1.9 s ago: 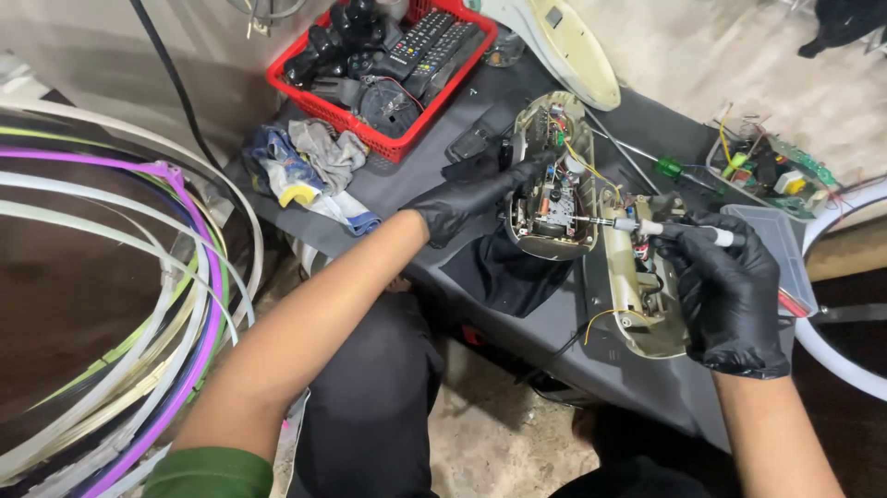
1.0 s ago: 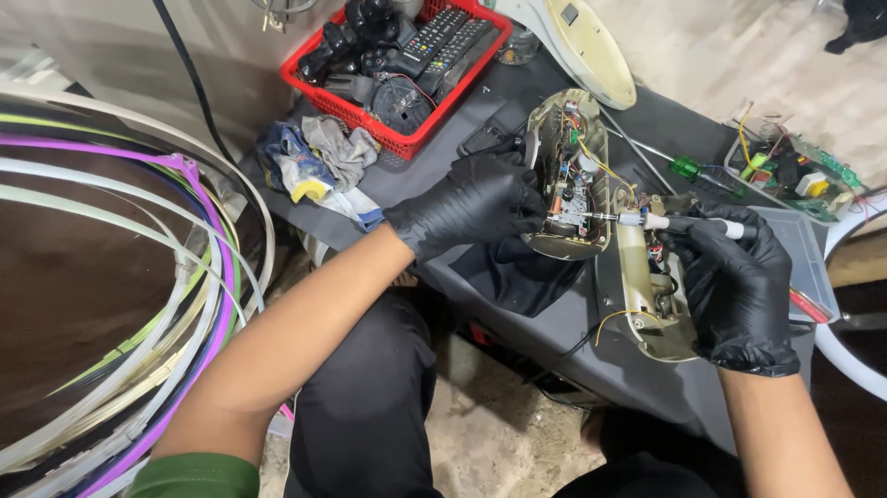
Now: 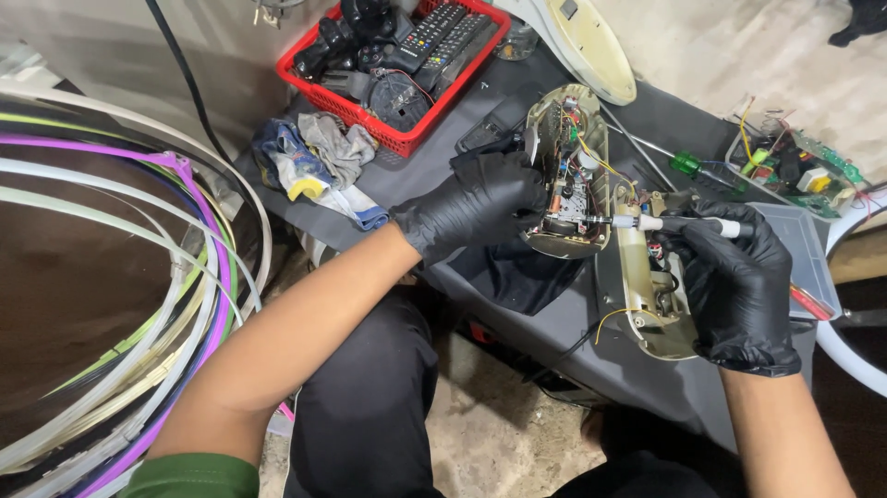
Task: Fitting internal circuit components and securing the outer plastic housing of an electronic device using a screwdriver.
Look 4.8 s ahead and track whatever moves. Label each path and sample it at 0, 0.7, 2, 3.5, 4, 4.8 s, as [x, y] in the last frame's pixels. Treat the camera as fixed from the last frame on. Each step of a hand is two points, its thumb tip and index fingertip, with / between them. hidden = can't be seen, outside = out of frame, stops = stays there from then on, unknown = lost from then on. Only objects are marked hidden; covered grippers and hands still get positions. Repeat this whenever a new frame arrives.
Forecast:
white and black precision screwdriver: [671, 224] [667, 224] [669, 227] [669, 227] [671, 227] [734, 253]
left hand: [538, 215]/[526, 218] [540, 222]/[541, 219] [536, 216]/[530, 213] [548, 231]/[534, 227] [542, 225]/[529, 220] [627, 235]/[628, 229]
right hand: [688, 232]/[700, 216] [684, 231]/[695, 221] [685, 232]/[698, 222] [686, 230]/[697, 221] [686, 232]/[703, 222] [757, 258]/[762, 248]

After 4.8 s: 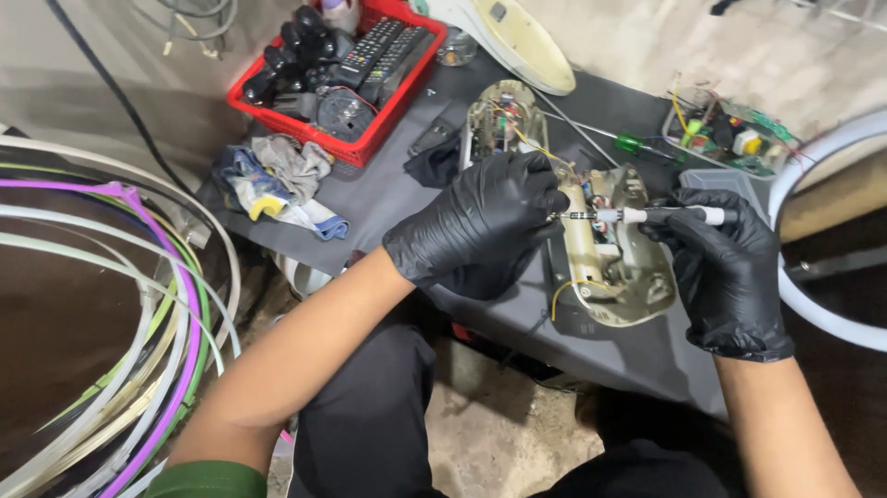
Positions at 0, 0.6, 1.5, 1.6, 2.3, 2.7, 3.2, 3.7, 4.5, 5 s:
white and black precision screwdriver: [654, 214] [810, 237] [683, 251] [685, 252] [713, 262] [725, 264] [688, 288] [695, 280] [714, 223] [613, 211]
left hand: [554, 210]/[550, 204] [673, 227]/[650, 225] [673, 243]/[649, 251] [672, 243]/[647, 249] [696, 263]/[669, 252] [719, 274]/[680, 256] [699, 295]/[684, 270] [697, 284]/[683, 267] [642, 242]/[630, 215] [558, 202]/[553, 193]
right hand: [673, 216]/[678, 206] [845, 228]/[875, 231] [633, 253]/[643, 254] [636, 248]/[644, 246] [654, 257]/[664, 260] [683, 262]/[694, 262] [660, 304]/[665, 298] [664, 296]/[671, 291] [706, 204]/[682, 204] [569, 189]/[576, 189]

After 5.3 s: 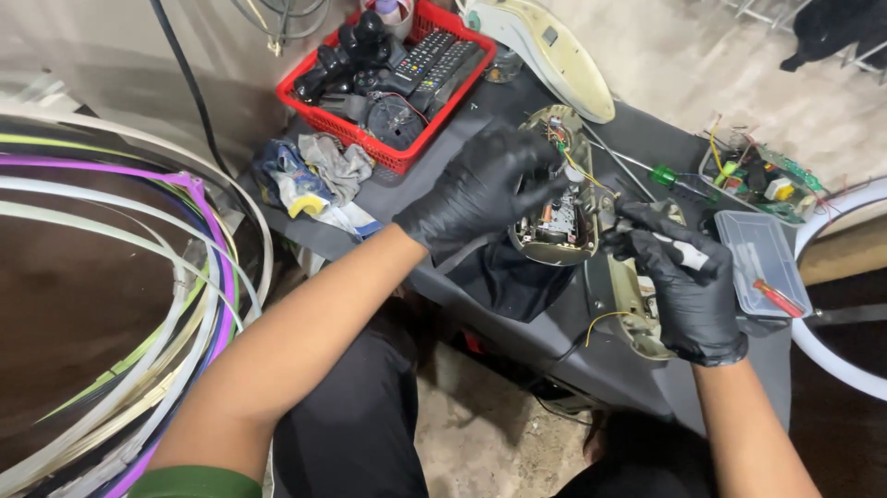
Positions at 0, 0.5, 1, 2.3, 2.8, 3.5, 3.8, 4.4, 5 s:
white and black precision screwdriver: [663, 243] [591, 251] [613, 240] [527, 230] [530, 229] [529, 227] [524, 230] [537, 221] [663, 225]
left hand: [570, 191]/[553, 170] [542, 154]/[520, 187] [526, 154]/[515, 162] [526, 142]/[526, 143] [523, 174]/[507, 181] [521, 270]/[500, 268] [511, 266]/[505, 260] [514, 265]/[503, 246] [596, 253]/[595, 238]
right hand: [624, 227]/[629, 208] [562, 244]/[557, 228] [584, 233]/[581, 222] [542, 243]/[521, 210] [540, 248]/[523, 215] [529, 228]/[535, 213] [520, 221]/[538, 217] [525, 254]/[535, 239] [608, 227]/[629, 218]

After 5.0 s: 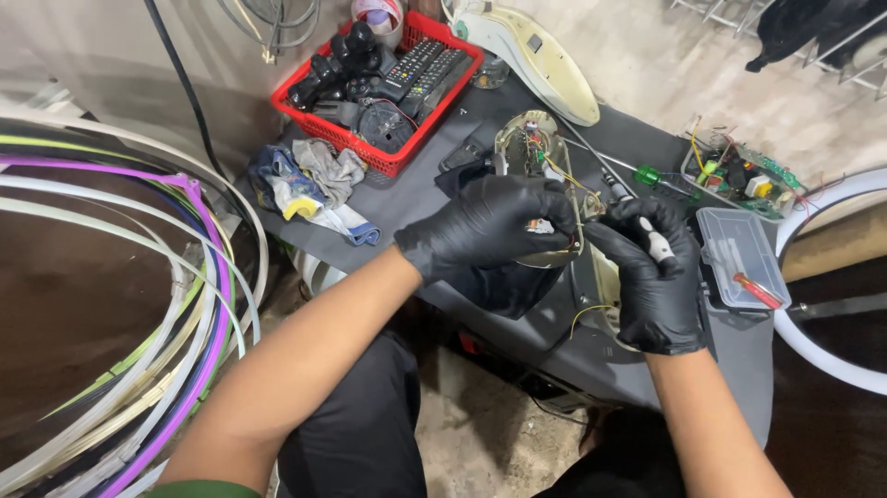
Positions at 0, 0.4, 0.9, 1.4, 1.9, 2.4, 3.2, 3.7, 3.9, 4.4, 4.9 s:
white and black precision screwdriver: [639, 220] [650, 228] [698, 251] [681, 277] [673, 280] [670, 278] [663, 264] [642, 247] [633, 244] [645, 243] [647, 241]
left hand: [575, 248]/[574, 233] [600, 233]/[595, 217] [583, 237]/[588, 217] [575, 246]/[593, 212] [580, 250]/[592, 228] [579, 243]/[594, 229] [566, 240]/[571, 228] [542, 235]/[563, 223] [532, 231]/[539, 228] [523, 188]/[533, 142] [531, 151]/[492, 121]
right hand: [587, 223]/[607, 214] [601, 233]/[620, 227] [686, 219]/[658, 217] [670, 270]/[641, 240] [664, 274]/[639, 249] [653, 271]/[635, 247] [644, 247]/[650, 232] [623, 244]/[650, 224] [614, 237]/[637, 227] [634, 235]/[653, 224] [637, 235]/[650, 222]

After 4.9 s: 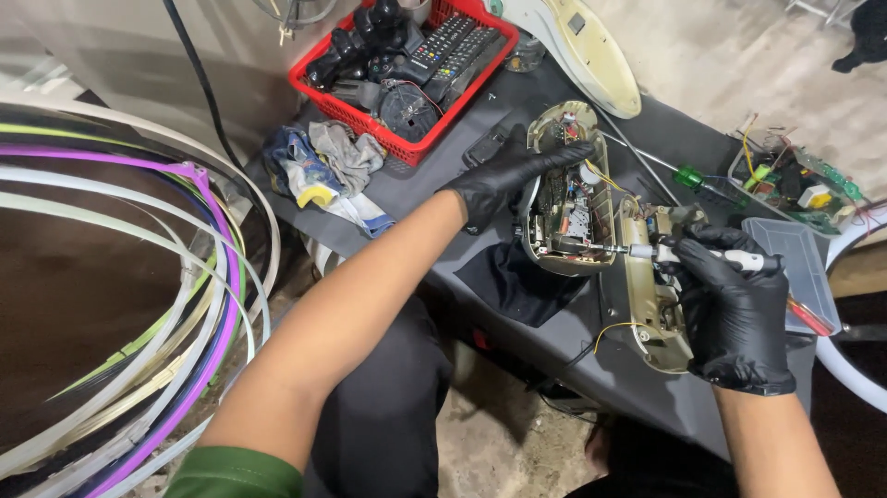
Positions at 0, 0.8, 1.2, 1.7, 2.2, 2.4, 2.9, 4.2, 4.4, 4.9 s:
white and black precision screwdriver: [693, 256] [702, 267] [695, 269] [639, 277] [626, 274] [619, 271] [608, 250] [594, 246] stops
left hand: [570, 147]/[526, 109] [572, 209]/[604, 131] [554, 227]/[581, 132] [559, 239]/[574, 139] [575, 243]/[574, 131] [573, 248]/[569, 127] [574, 241]/[576, 135] [575, 237]/[573, 127] [574, 237]/[574, 132] [553, 235]/[573, 137]
right hand: [682, 248]/[698, 235] [692, 260]/[708, 246] [683, 263]/[699, 247] [623, 273]/[640, 257] [608, 267]/[623, 254] [603, 264]/[619, 252] [583, 265]/[635, 226] [626, 261]/[599, 204] [617, 251]/[596, 201] [614, 260]/[603, 201]

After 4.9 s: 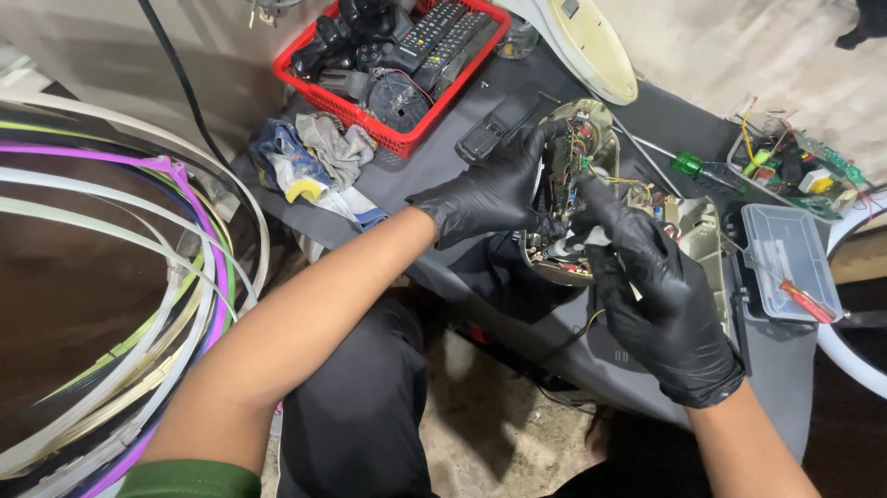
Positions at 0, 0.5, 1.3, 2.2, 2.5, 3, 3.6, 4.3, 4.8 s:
white and black precision screwdriver: [585, 241] [585, 243] [582, 241] [589, 237] [590, 228] [584, 234] [576, 243] [577, 241] [567, 255]
left hand: [547, 228]/[565, 126] [571, 229]/[566, 128] [559, 227]/[562, 131] [567, 228]/[569, 122] [564, 224]/[567, 122] [573, 222]/[567, 127] [571, 225]/[571, 124] [556, 217]/[565, 127] [552, 210]/[561, 125]
right hand: [609, 254]/[595, 192] [592, 247]/[583, 205] [576, 257]/[578, 211] [598, 244]/[591, 212] [583, 236]/[577, 193] [568, 244]/[569, 206] [570, 242]/[556, 207] [570, 249]/[556, 206] [577, 269]/[569, 233]

